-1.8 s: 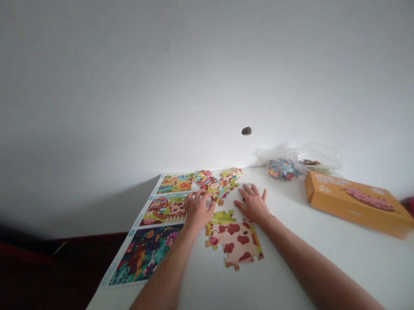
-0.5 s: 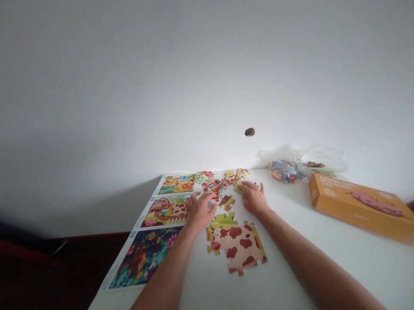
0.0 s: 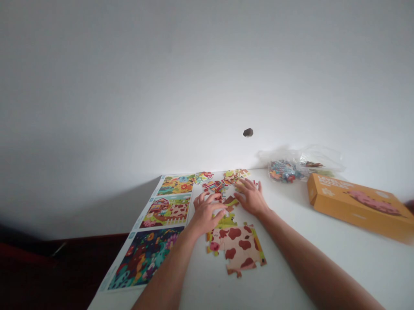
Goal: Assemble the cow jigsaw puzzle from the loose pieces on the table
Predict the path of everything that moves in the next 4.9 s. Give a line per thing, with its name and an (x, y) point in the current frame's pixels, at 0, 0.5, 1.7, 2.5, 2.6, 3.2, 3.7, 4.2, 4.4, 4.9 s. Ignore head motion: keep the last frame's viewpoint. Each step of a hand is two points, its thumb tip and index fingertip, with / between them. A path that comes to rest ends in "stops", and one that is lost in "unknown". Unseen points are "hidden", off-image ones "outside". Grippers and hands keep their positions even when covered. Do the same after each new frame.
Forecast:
assembled cow puzzle section: (237, 245) (237, 245) (237, 245) (237, 245) (237, 245) (236, 240) (229, 237) (227, 237) (226, 234) (226, 233)
white fence corner puzzle piece: (241, 174) (248, 179) (250, 196) (237, 206) (237, 206) (246, 198) (247, 197) (248, 199) (241, 223) (240, 240)
left hand: (222, 211)/(227, 207) (224, 213)/(226, 200) (230, 217)/(231, 193) (231, 214)/(234, 199) (232, 214)/(234, 199) (227, 245)/(229, 217) (218, 237)/(226, 217) (215, 232)/(225, 214) (215, 229)/(225, 213) (222, 238)/(232, 222)
right hand: (236, 193)/(234, 186) (254, 178)/(252, 176) (253, 202)/(259, 200) (243, 217)/(241, 198) (245, 216)/(242, 198) (250, 207)/(251, 193) (251, 207)/(253, 192) (251, 209)/(252, 194) (248, 234)/(245, 216) (251, 255)/(241, 228)

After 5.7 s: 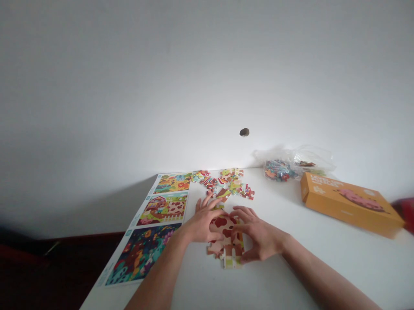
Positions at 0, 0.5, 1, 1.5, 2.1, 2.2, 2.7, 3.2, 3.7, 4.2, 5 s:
assembled cow puzzle section: (222, 230) (222, 230) (222, 230) (222, 230) (222, 230) (222, 230) (222, 230) (222, 230) (225, 230) (234, 232) (239, 236)
white fence corner puzzle piece: (233, 257) (236, 267) (238, 268) (238, 268) (237, 268) (237, 267) (237, 267) (237, 267) (241, 268) (253, 271) (261, 275)
left hand: (221, 241)/(228, 217) (222, 244)/(228, 218) (221, 244)/(228, 218) (221, 245)/(228, 217) (220, 244)/(227, 218) (221, 244)/(227, 218) (221, 244)/(228, 218) (220, 230)/(229, 211) (202, 207)/(209, 206) (210, 209)/(216, 209) (220, 212)/(225, 205)
right hand: (245, 267)/(231, 241) (249, 273)/(225, 242) (249, 273)/(234, 256) (249, 272)/(235, 254) (246, 266)/(233, 252) (246, 264)/(234, 253) (245, 264)/(233, 252) (243, 261)/(226, 249) (244, 253)/(230, 239) (241, 236)/(234, 228) (243, 204)/(239, 188)

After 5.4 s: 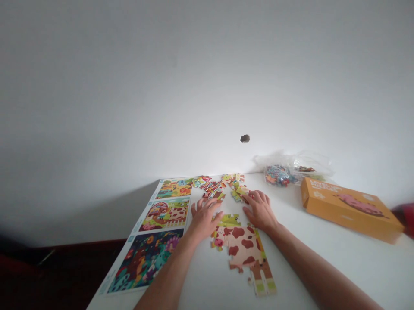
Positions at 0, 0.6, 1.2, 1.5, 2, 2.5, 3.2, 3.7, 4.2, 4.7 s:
brown and green puzzle piece: (221, 197) (221, 197) (221, 197) (221, 197) (233, 206) (234, 205) (235, 197) (230, 198) (235, 195) (227, 197)
left hand: (221, 213)/(223, 206) (220, 215)/(223, 207) (217, 206)/(217, 196) (220, 212)/(223, 203) (228, 221)/(232, 213) (229, 225)/(233, 212) (230, 226)/(234, 211) (228, 225)/(232, 205) (230, 221)/(229, 196) (229, 214)/(221, 193)
right hand: (246, 207)/(243, 196) (247, 211)/(241, 196) (247, 212)/(240, 204) (251, 205)/(246, 201) (245, 208)/(239, 203) (244, 209)/(237, 204) (240, 199)/(239, 189) (237, 207)/(235, 200) (245, 196)/(242, 194) (236, 209)/(231, 207)

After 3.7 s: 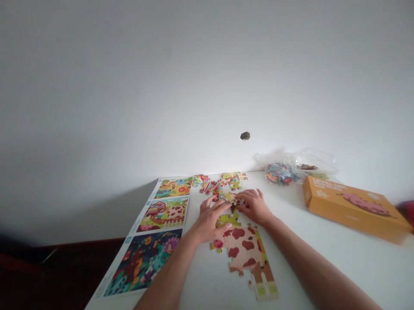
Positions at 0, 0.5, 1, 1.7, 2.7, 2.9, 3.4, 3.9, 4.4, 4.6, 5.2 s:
red striped barn roof puzzle piece: (212, 187) (212, 187) (212, 187) (212, 187) (212, 187) (215, 189) (215, 194) (212, 199) (229, 206) (230, 205) (231, 203)
left hand: (228, 226)/(232, 205) (229, 221)/(228, 196) (228, 214)/(220, 192) (226, 211)/(224, 192) (216, 206)/(215, 192) (218, 205)/(215, 193) (218, 207)/(219, 195) (210, 203)/(208, 191) (227, 214)/(231, 195) (228, 214)/(230, 197) (228, 214)/(228, 204)
right hand: (237, 206)/(235, 199) (245, 195)/(242, 194) (236, 209)/(231, 207) (235, 206)/(230, 197) (232, 210)/(226, 200) (232, 206)/(229, 200) (235, 203)/(234, 200) (236, 203)/(236, 205) (232, 207)/(235, 212) (235, 204)/(237, 209) (235, 205)/(236, 212)

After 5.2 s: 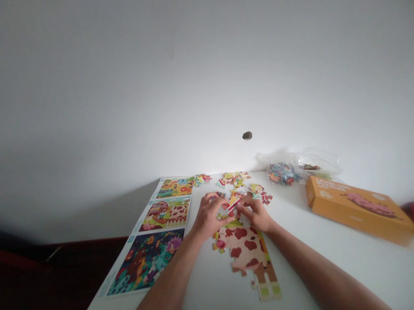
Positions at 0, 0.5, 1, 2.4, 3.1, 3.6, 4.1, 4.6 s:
red striped barn roof puzzle piece: (234, 203) (235, 202) (235, 202) (238, 196) (229, 200) (231, 200) (230, 201) (240, 192)
left hand: (230, 214)/(230, 204) (230, 213)/(233, 211) (228, 210)/(229, 205) (221, 210)/(223, 202) (214, 205)/(215, 202) (204, 199)/(206, 198) (216, 207)/(215, 202) (216, 202)/(216, 202)
right hand: (238, 205)/(238, 212) (237, 209)/(237, 214) (242, 199)/(242, 206) (243, 198)/(241, 192) (239, 208)/(233, 200) (240, 206)/(234, 202) (238, 209)/(231, 201) (242, 201)/(240, 199)

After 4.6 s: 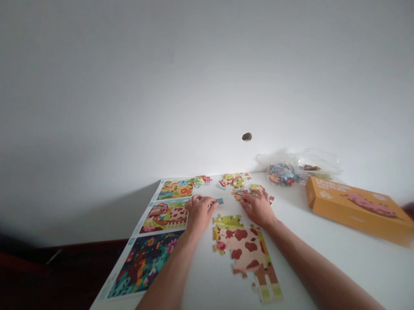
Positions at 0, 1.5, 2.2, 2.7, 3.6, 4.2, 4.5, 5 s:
white fence corner puzzle piece: (269, 288) (269, 288) (269, 288) (269, 288) (269, 288) (269, 288) (268, 286) (258, 275)
red striped barn roof puzzle piece: (241, 193) (226, 185) stops
red puzzle piece with teal back: (218, 201) (228, 205) (224, 199) stops
lime green patterned puzzle piece: (238, 181) (238, 181) (235, 181) (234, 181) (231, 204) (229, 208) (238, 194) (242, 195)
left hand: (216, 204)/(216, 204) (221, 210)/(225, 204) (221, 208)/(225, 197) (222, 209)/(224, 198) (227, 212)/(227, 198) (220, 205)/(220, 204) (227, 243)/(230, 218) (219, 227)/(227, 213)
right hand: (242, 202)/(241, 200) (235, 215)/(230, 202) (232, 187)/(232, 184) (230, 181)/(232, 183) (240, 210)/(237, 207) (237, 210)/(235, 211) (245, 196)/(244, 204) (250, 193)/(249, 200)

